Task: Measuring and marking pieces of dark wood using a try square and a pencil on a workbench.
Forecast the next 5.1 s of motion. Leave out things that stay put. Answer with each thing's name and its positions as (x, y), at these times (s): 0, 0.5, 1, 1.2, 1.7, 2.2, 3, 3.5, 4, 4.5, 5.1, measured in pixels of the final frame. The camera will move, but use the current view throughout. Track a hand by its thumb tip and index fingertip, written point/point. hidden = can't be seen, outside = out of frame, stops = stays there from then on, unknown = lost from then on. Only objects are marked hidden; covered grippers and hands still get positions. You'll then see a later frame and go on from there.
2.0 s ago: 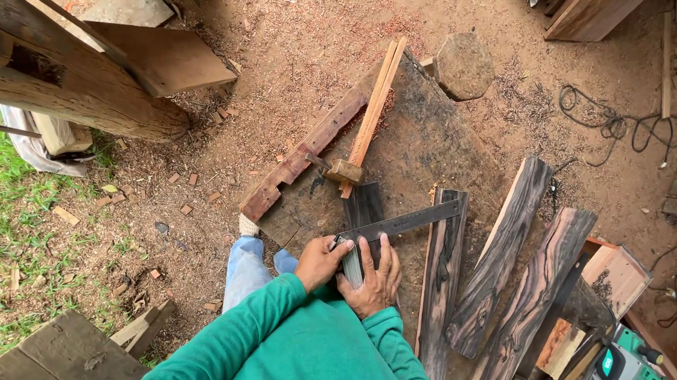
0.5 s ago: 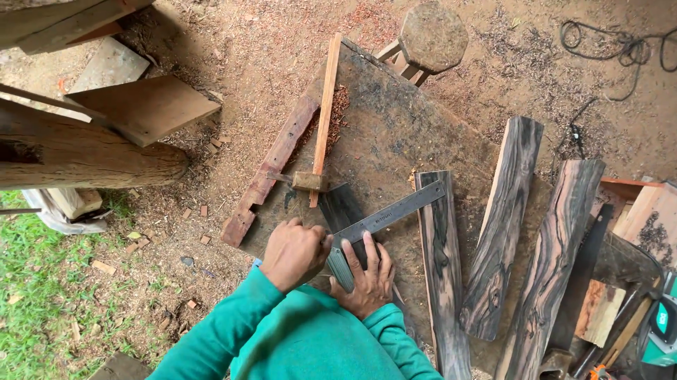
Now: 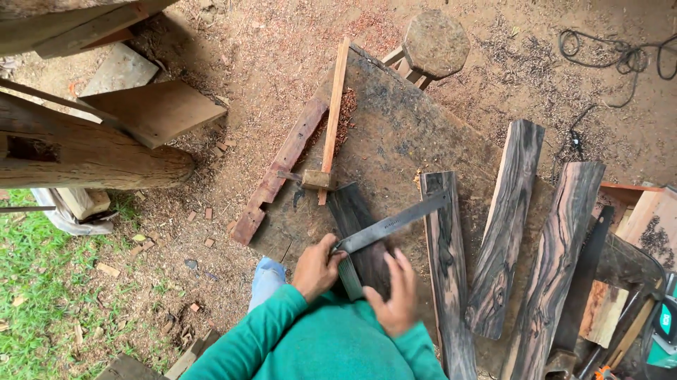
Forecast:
metal try square: (374, 232) (381, 239) (390, 246) (392, 250) (359, 211) (345, 195) (314, 280) (303, 329) (370, 339) outside (371, 346)
long dark wood plank: (377, 277) (378, 286) (373, 285) (374, 286) (387, 254) (384, 218) (397, 222) (383, 220) (370, 221) stops
dark pencil: (334, 246) hidden hidden hidden hidden (290, 244) (249, 322) (241, 372) (318, 337) hidden hidden
left hand: (343, 253)/(334, 247) (341, 264)/(342, 221) (344, 268)/(348, 245) (344, 268)/(348, 249) (317, 250)/(319, 242) (309, 244)/(308, 239) (269, 328)/(270, 319) (263, 374)/(265, 363) (327, 350)/(326, 344) outside (323, 360)/(322, 350)
right hand: (368, 289)/(390, 260) (409, 359)/(432, 334) (424, 360)/(422, 353) (421, 361)/(422, 347) (398, 314)/(418, 304) (388, 275)/(407, 261) (399, 376)/(401, 366) (389, 359)/(396, 346) outside/(391, 365) (394, 379)/(386, 353) (394, 347)/(383, 328)

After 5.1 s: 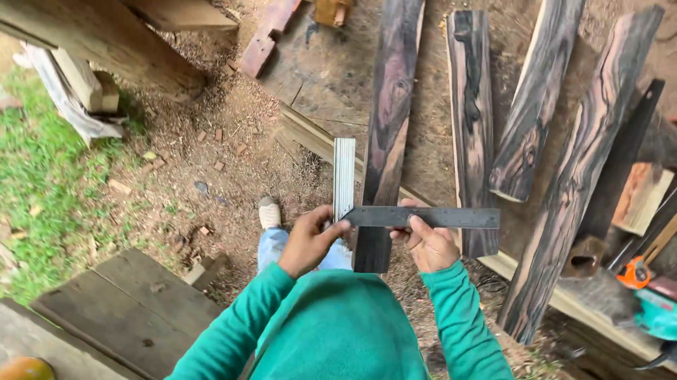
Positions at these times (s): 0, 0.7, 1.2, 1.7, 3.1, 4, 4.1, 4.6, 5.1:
metal try square: (394, 216) (371, 220) (369, 221) (373, 222) (371, 221) (368, 218) (368, 218) (373, 215) (375, 215)
dark pencil: hidden (333, 213) (318, 225) (287, 237) (291, 243) (294, 240) (299, 247) (370, 240) (379, 234)
left hand: (344, 224)/(343, 219) (350, 218)/(346, 223) (336, 227)/(339, 228) (280, 236)/(290, 240) (294, 252)/(297, 247) (299, 250)/(301, 248) (303, 253)/(302, 247) (358, 269)/(369, 247) (365, 265)/(376, 243)
right hand: (418, 219)/(407, 204) (346, 209)/(335, 183) (340, 213)/(338, 188) (348, 220)/(343, 189) (344, 213)/(345, 189) (342, 198)/(343, 188) stops

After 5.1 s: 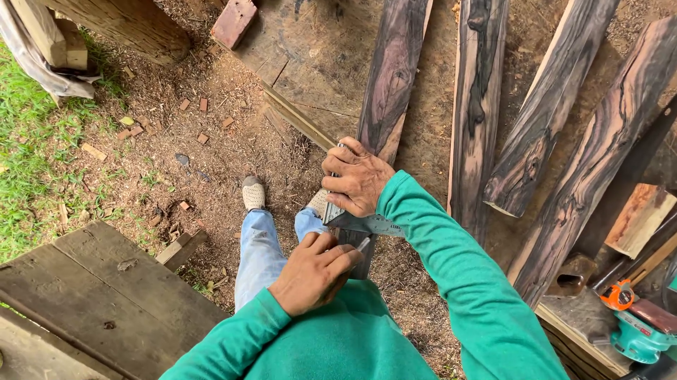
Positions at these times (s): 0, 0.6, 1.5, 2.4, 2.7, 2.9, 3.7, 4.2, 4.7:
metal try square: (360, 223) (359, 223) (363, 223) (273, 170) (321, 170) (329, 182) (318, 179) (325, 169) (323, 165)
long dark wood plank: (389, 90) (389, 90) (389, 90) (417, 90) (404, 92) (402, 98) (388, 79) (407, 82) (426, 104)
dark pencil: (362, 245) (320, 242) hidden (199, 195) (243, 191) (252, 196) (237, 189) (251, 192) (250, 192)
left hand: (345, 276)/(357, 255) (315, 280)/(323, 250) (299, 261)/(296, 249) (201, 170)/(200, 177) (254, 167)/(252, 172) (265, 175)/(268, 174) (257, 179)/(254, 182) (262, 172)/(261, 173) (259, 170)/(256, 174)
right hand: (329, 202)/(329, 187) (330, 203)/(329, 188) (330, 202)/(335, 188) (374, 263)/(384, 264) (365, 265)/(386, 269) (365, 266)/(386, 269) (352, 265)/(381, 253) (371, 258)/(368, 244) (378, 261)/(371, 248)

